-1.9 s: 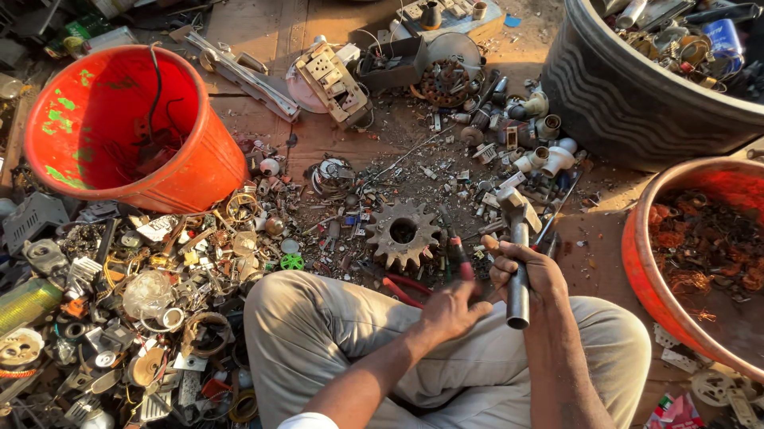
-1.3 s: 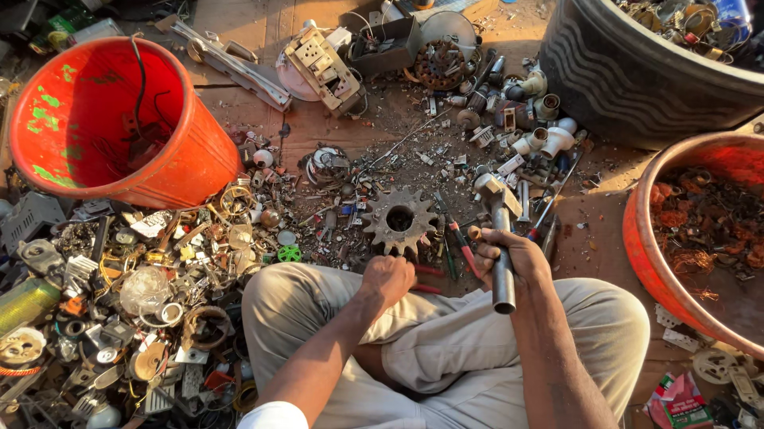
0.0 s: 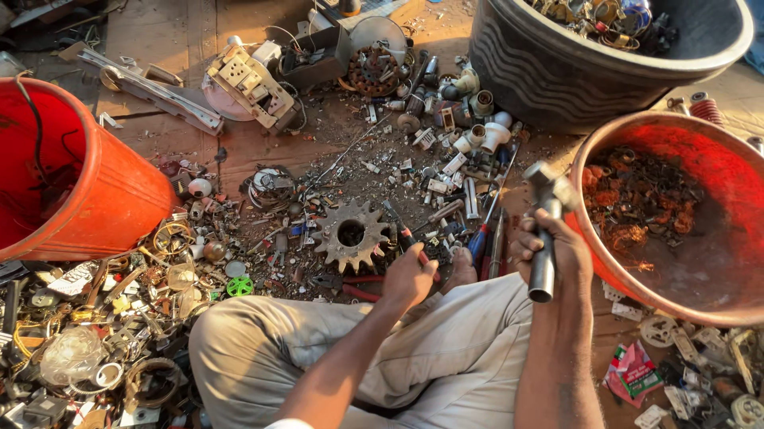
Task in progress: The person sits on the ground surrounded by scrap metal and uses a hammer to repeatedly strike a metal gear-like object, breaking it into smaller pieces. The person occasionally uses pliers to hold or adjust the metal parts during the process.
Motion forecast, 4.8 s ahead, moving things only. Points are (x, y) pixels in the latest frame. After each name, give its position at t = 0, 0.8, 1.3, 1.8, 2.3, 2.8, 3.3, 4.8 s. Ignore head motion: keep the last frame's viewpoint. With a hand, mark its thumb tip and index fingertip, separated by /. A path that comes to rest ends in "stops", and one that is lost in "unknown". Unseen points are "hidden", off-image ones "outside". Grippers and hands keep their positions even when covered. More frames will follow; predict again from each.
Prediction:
metal-handled hammer: (547, 220) (516, 222) (417, 243) (376, 255) (366, 249) (360, 267) (373, 271) (368, 282)
left hand: (435, 262)/(421, 247) (438, 290)/(430, 266) (274, 370)/(263, 350) (251, 428)/(247, 402) (229, 385)/(219, 352) (252, 341)/(238, 310) (278, 292)/(269, 283) (307, 279)/(279, 259)
right hand: (543, 208)/(533, 211) (509, 214)/(503, 219) (397, 260)/(401, 262) (358, 275)/(363, 276) (358, 261)/(360, 263) (351, 281)/(351, 284) (357, 284)/(360, 285) (319, 308)/(322, 293)

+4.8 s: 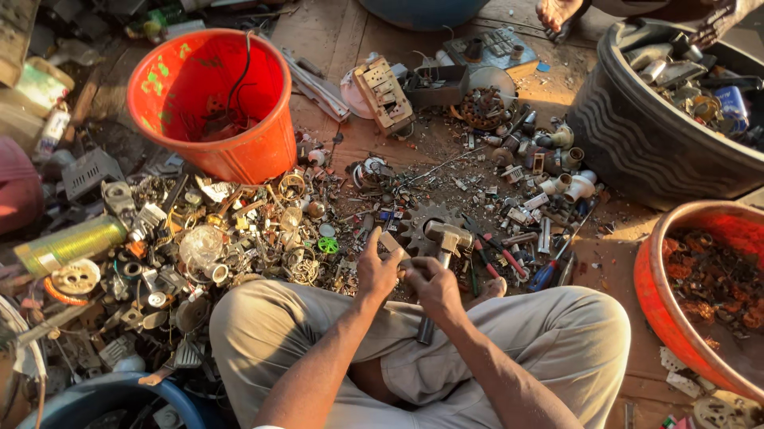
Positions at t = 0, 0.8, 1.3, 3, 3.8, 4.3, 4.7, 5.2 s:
metal-handled hammer: (439, 272) (441, 268) (441, 268) (453, 264) (472, 262) stops
small flat metal scrap part: (390, 243) (391, 199) (416, 202) (422, 206) (412, 194) (408, 205) (413, 210) (416, 205)
red and green packet: (677, 423) (677, 423) (677, 423) (677, 423) (676, 411) outside outside outside
left hand: (399, 247)/(378, 224) (395, 202)/(397, 200) (419, 210)/(421, 207) (423, 213)/(429, 212) (424, 221)/(425, 217) (417, 213)/(417, 209) stops
right hand: (407, 270)/(409, 261) (442, 264)/(456, 257) (431, 268)/(448, 254) (454, 292)/(449, 273) outside outside outside outside

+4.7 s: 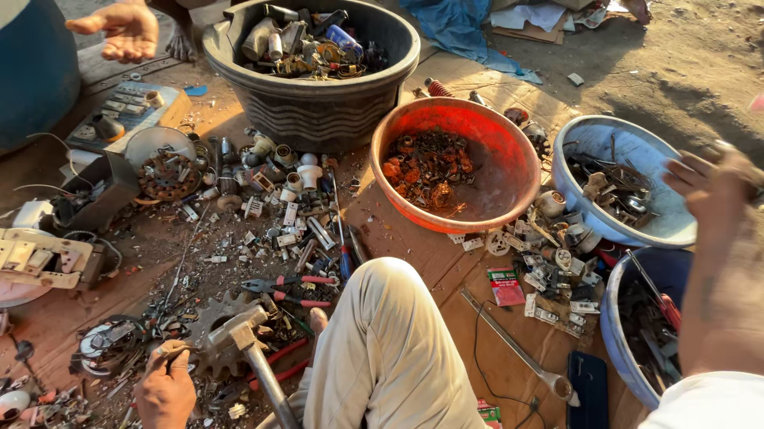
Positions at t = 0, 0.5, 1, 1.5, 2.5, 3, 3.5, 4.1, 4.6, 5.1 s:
metal-handled hammer: (263, 369) (263, 369) (257, 372) (252, 375) (254, 365) (210, 345) (198, 346) (208, 354) (208, 357) (215, 348)
small flat metal scrap part: (174, 353) (172, 345) (165, 345) (157, 345) (178, 341) (190, 335) (198, 330) (181, 347) (190, 345) (187, 342)
red and green packet: (562, 206) (658, 72) hidden hidden hidden hidden hidden hidden hidden hidden
left hand: (181, 350)/(178, 345) (180, 350)/(179, 343) (187, 344)/(186, 345) (168, 351)/(170, 345) (184, 348)/(182, 339) (189, 352)/(189, 337) (196, 346)/(198, 352) (186, 352)/(185, 342) (188, 349)/(186, 338) (188, 348)/(193, 334)
right hand: (714, 152)/(698, 155) (703, 142)/(689, 155) (390, 269)/(373, 266) (251, 363)/(253, 357) (247, 357)/(253, 363) (224, 361)/(223, 327) (221, 364)/(219, 329) (223, 361)/(225, 335) (220, 363)/(223, 335) (224, 360)/(229, 332)

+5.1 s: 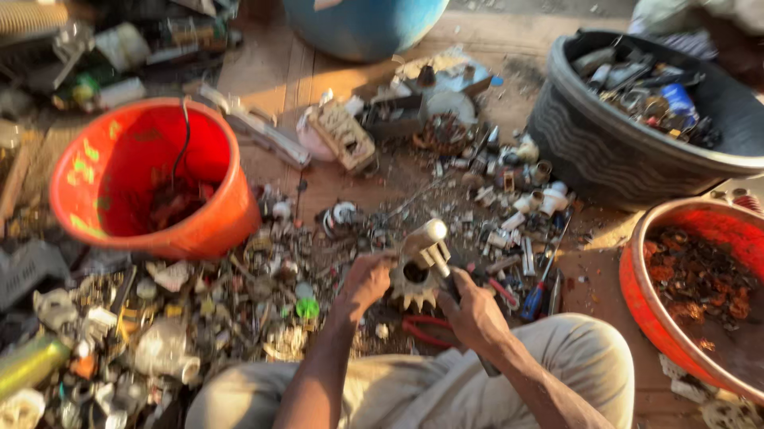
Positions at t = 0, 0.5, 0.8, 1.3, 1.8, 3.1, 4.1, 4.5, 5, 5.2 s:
metal-handled hammer: (449, 280) (440, 311) (437, 307) (435, 307) (436, 298) (439, 305) stops
small flat metal scrap part: (390, 257) (358, 238) (338, 254) hidden hidden (363, 248) (387, 238) (398, 233) (408, 235) (411, 235)
left hand: (388, 262)/(397, 255) (369, 247)/(373, 244) (350, 251)/(344, 255) (367, 260)/(367, 257) (369, 265)/(366, 261) (369, 253)/(368, 255) (349, 264)/(343, 266) (389, 237)/(390, 238) (407, 242)/(404, 244) (405, 242)/(402, 241)
right hand: (438, 293)/(447, 275) (432, 304)/(434, 313) (430, 305)/(442, 288) (417, 270)/(417, 258) (413, 262)/(413, 249) (411, 271)/(410, 255) (399, 271)/(398, 265) (406, 238)/(405, 239) (418, 240)/(416, 237) (416, 242)/(416, 238)

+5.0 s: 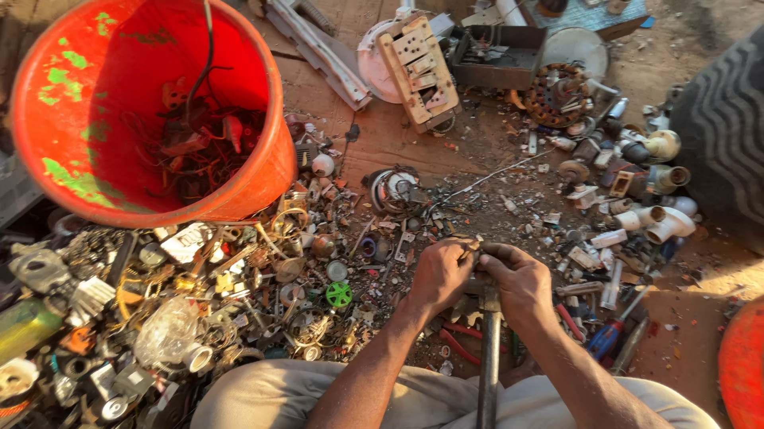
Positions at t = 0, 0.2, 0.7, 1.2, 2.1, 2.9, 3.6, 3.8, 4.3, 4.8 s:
metal-handled hammer: (491, 346) (491, 346) (491, 346) (486, 354) (482, 324) (478, 328) (477, 329) (494, 326) (493, 336) (512, 318)
small flat metal scrap part: (474, 245) (478, 246) (444, 247) (428, 257) (428, 260) (426, 256) (429, 254) (429, 257) (427, 254) (423, 241)
left hand: (472, 256)/(467, 256) (470, 258)/(466, 255) (458, 254)/(437, 263) (430, 269)/(424, 268) (430, 269)/(430, 255) (425, 269)/(424, 265) (432, 270)/(430, 264) (430, 272)/(427, 262) (431, 276)/(430, 266) (435, 255)/(443, 260)
right hand: (486, 256)/(483, 248) (482, 256)/(482, 249) (494, 262)/(494, 249) (487, 332)/(490, 329) (476, 327)/(493, 313) (474, 329)/(488, 315) (473, 336)/(486, 319) (480, 334)/(495, 319) (478, 341)/(492, 324) (496, 328)/(513, 312)

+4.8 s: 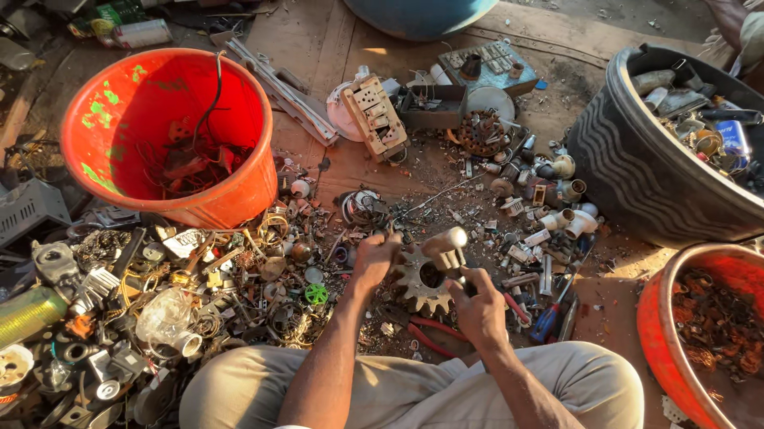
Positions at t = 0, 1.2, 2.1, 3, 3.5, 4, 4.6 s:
metal-handled hammer: (460, 274) (457, 280) (432, 291) (457, 277) (448, 303) (444, 315) (444, 315)
small flat metal scrap part: (390, 232) (369, 228) (368, 241) (395, 255) (401, 254) (419, 273) (357, 272)
left hand: (400, 242)/(407, 247) (382, 233)/(383, 233) (377, 237)/(376, 239) (402, 258)/(399, 257) (400, 265)/(400, 260) (424, 279)/(425, 275) (371, 285)/(372, 279)
right hand: (449, 283)/(461, 271) (446, 283)/(458, 269) (435, 297)/(429, 267) (445, 282)/(455, 256) (441, 295)/(457, 284) (433, 288)/(429, 280) (609, 316)/(612, 292)

